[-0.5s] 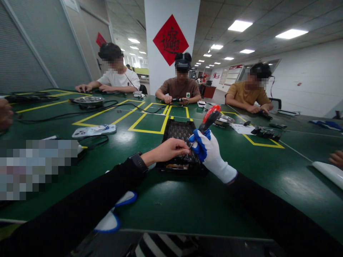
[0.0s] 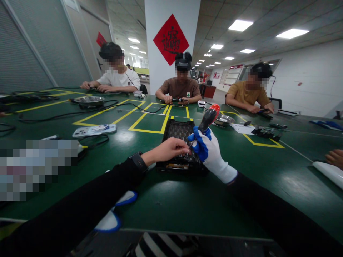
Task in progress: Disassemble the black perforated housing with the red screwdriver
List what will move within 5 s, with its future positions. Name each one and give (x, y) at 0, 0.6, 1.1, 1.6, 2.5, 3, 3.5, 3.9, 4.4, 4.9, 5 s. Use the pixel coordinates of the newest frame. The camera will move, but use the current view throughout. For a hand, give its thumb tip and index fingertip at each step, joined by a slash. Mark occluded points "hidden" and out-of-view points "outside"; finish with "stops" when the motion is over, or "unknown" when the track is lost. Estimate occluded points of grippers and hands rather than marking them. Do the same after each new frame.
red and black screwdriver: (204, 124) (203, 124) (223, 125) (211, 147) hidden hidden hidden hidden hidden hidden hidden
left hand: (190, 151)/(189, 154) (190, 151)/(190, 153) (190, 146)/(192, 142) (186, 140)/(185, 140) (185, 142)/(188, 140) (186, 143)/(188, 141) (186, 143)/(188, 141) (185, 142)/(187, 141) (183, 139)/(183, 140) (182, 137)/(181, 141) (182, 136)/(181, 141)
right hand: (199, 130)/(197, 130) (204, 129)/(197, 126) (213, 129)/(212, 129) (215, 143)/(205, 140) (190, 140)/(192, 137) unknown

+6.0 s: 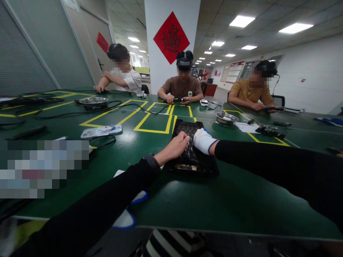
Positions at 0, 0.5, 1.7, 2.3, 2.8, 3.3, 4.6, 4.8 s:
red and black screwdriver: (217, 149) (217, 149) (215, 146) (221, 121) (209, 129) (220, 127) (213, 149) (213, 149)
left hand: (189, 137)/(188, 142) (191, 142)/(192, 145) (200, 143)/(200, 143) (187, 140)/(187, 139) (184, 141)/(185, 142) (185, 145)/(186, 142) (186, 143)/(184, 143) (186, 129)/(185, 130)
right hand: (197, 145)/(198, 145) (212, 134)/(208, 133) (214, 145)/(208, 141) (211, 127)/(212, 123) (203, 136)/(203, 134) (211, 132)/(211, 128) (215, 143)/(208, 137) (216, 141)/(209, 135)

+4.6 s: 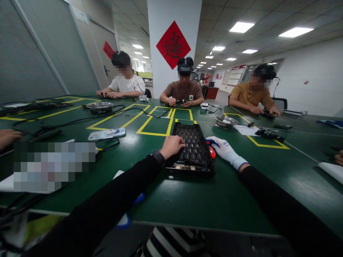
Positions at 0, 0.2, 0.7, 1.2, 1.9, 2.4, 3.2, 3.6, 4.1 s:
left hand: (185, 146)/(184, 146) (185, 132)/(185, 133) (163, 122)/(164, 123) (189, 133)/(194, 130) (189, 145)/(190, 143) (188, 144)/(190, 142) (191, 147)/(189, 147) (189, 142)/(188, 144) (190, 145)/(190, 146)
right hand: (213, 145)/(206, 140) (214, 143)/(208, 137) (204, 145)/(201, 139) (202, 138)/(202, 131) (191, 148)/(194, 147) (190, 148)/(193, 149) (193, 145)/(191, 147) (197, 140)/(193, 136) (194, 143)/(193, 144)

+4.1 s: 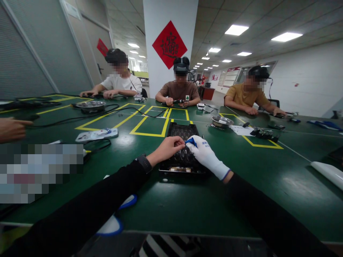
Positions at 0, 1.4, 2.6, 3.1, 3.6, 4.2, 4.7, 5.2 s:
left hand: (185, 146)/(184, 146) (186, 148)/(184, 149) (186, 148)/(184, 149) (184, 143)/(181, 148) (181, 142)/(179, 148) stops
right hand: (189, 143)/(188, 145) (188, 145)/(188, 144) (188, 145)/(188, 144) (194, 145)/(193, 143) (191, 162)/(190, 161) (189, 167)/(190, 166) stops

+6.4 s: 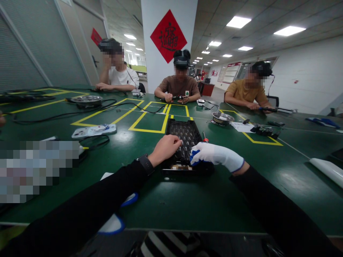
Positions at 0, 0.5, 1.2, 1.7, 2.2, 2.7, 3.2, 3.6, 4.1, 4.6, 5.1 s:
red and black screwdriver: (206, 140) (206, 140) (206, 140) (206, 140) (209, 146) (211, 150) (217, 132) (192, 124) stops
left hand: (182, 141)/(179, 147) (182, 141)/(180, 147) (183, 139)/(180, 146) (192, 143)/(192, 161) (192, 143)/(192, 161) (185, 133)/(188, 145) (182, 138)/(181, 146) (182, 133)/(180, 143) (190, 156)/(180, 157) (188, 157)/(180, 158) (188, 159)/(179, 158)
right hand: (198, 160)/(192, 167) (196, 162)/(192, 165) (192, 163)/(196, 161) (192, 163)/(195, 161) (196, 149)/(195, 149) (212, 146)/(207, 145) (218, 125)/(213, 129) (195, 120)/(186, 125) (193, 124)/(188, 125) (188, 128)/(187, 129) (186, 129)/(186, 130)

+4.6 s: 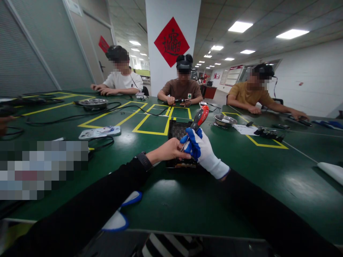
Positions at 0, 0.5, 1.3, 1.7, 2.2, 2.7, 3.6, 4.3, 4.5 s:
red and black screwdriver: (196, 124) (195, 126) (193, 124) (193, 125) (193, 124) (195, 125) (196, 126) (214, 126) (212, 126)
left hand: (191, 159)/(182, 160) (190, 161)/(181, 160) (190, 160)/(183, 159) (191, 160)/(182, 160) (191, 160)/(182, 160) (191, 160)/(183, 160) (191, 160)/(182, 160) (193, 153)/(190, 154) (191, 155)/(192, 154)
right hand: (191, 130)/(190, 131) (189, 131)/(189, 132) (192, 130)/(186, 128) (192, 129)/(186, 130) (193, 129)/(186, 129) (190, 130)/(189, 133) (191, 130)/(190, 133) (216, 125)/(209, 127) (214, 126)/(206, 127)

